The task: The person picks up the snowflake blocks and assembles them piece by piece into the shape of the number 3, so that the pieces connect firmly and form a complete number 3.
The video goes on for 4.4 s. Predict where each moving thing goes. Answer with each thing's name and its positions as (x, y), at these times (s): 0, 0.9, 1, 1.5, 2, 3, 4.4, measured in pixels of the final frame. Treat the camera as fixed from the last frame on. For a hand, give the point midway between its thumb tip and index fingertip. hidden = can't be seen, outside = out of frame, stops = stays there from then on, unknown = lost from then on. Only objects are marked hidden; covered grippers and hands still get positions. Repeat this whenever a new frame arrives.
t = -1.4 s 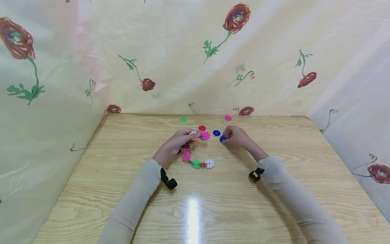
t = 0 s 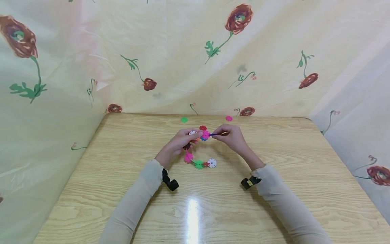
dark blue snowflake block: (214, 135) (212, 134) (212, 133) (210, 132) (208, 131) stops
right hand: (219, 136) (218, 135) (217, 134) (218, 133) (224, 134) (225, 130) (218, 132)

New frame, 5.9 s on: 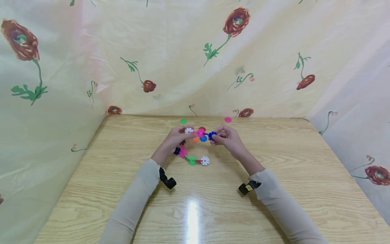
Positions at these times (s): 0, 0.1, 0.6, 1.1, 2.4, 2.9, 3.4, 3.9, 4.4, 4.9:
multicolored snowflake block assembly: (188, 145) (187, 142) (192, 137) (189, 135) (174, 135) (178, 135) (180, 136) stops
dark blue snowflake block: (207, 134) (208, 133) (210, 132) (204, 141) (188, 144) (189, 147) (191, 148) (191, 150) stops
dark blue snowflake block: (213, 136) (214, 135) (216, 135) (207, 146) (189, 150) (190, 153) (191, 155) (191, 157) stops
left hand: (202, 132) (199, 127) (208, 135) (206, 136) (190, 139) (192, 141) (195, 142) (196, 143) stops
right hand: (220, 135) (220, 135) (223, 134) (216, 147) (201, 139) (206, 143) (204, 135) (202, 137) (201, 139) (201, 140)

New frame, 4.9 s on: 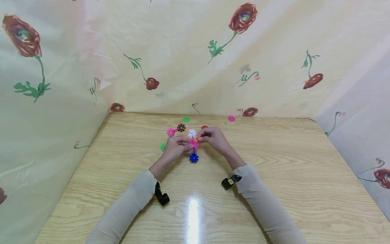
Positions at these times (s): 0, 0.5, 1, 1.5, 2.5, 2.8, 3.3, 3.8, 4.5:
dark blue snowflake block: (194, 158) (194, 159) (194, 158) (195, 157) (193, 154) (196, 152) (200, 154) (201, 154) hidden
left hand: (199, 144) (199, 145) (199, 144) (200, 143) (197, 140) (194, 137) (177, 128) stops
right hand: (204, 139) (204, 139) (204, 139) (205, 139) (199, 135) (202, 134) (205, 135) (204, 135) (181, 142)

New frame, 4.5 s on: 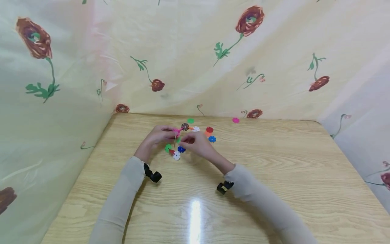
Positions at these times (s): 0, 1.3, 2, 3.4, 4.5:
right hand: (186, 144) (189, 151) stops

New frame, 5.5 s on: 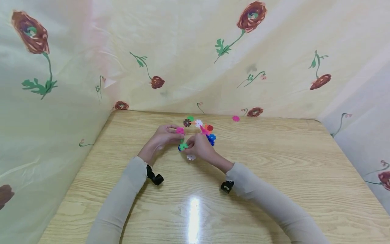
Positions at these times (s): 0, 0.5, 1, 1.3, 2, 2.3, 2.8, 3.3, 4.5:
multicolored snowflake block assembly: (188, 132) (188, 133) (190, 134) (190, 134) (189, 131) (189, 132) (190, 134) (189, 136) (191, 142)
dark blue snowflake block: (211, 142) (213, 143) (214, 146) (214, 146) (215, 145) (215, 145) (216, 144) hidden (215, 154)
left hand: (188, 132) (188, 133) (190, 135) (190, 135) (189, 131) (190, 133) (191, 135) (190, 136) (192, 142)
right hand: (190, 152) (190, 146) (191, 150) (191, 150) (194, 146) (193, 147) (192, 147) (191, 149) (216, 136)

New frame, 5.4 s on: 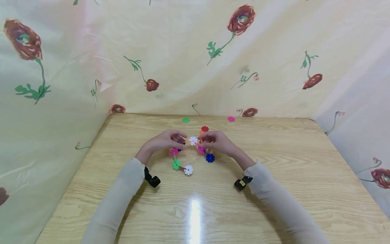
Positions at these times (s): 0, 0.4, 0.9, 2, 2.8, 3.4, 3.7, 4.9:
multicolored snowflake block assembly: (185, 148) (183, 149) (179, 149) stops
dark blue snowflake block: (206, 154) (202, 155) (198, 154) (195, 156) (196, 157) (200, 157) (198, 157) (197, 157)
dark blue snowflake block: (210, 158) (207, 159) (202, 158) (199, 160) (200, 161) (204, 160) (202, 160) (200, 161)
orange snowflake block: (200, 144) (199, 144) (194, 144) (190, 146) (193, 145) stops
light blue snowflake block: hidden hidden hidden (203, 135) (194, 139) stops
left hand: (193, 142) (202, 148) (198, 146) (196, 145) (197, 146) stops
right hand: (206, 143) (202, 144) (203, 138) (210, 134) (201, 137) stops

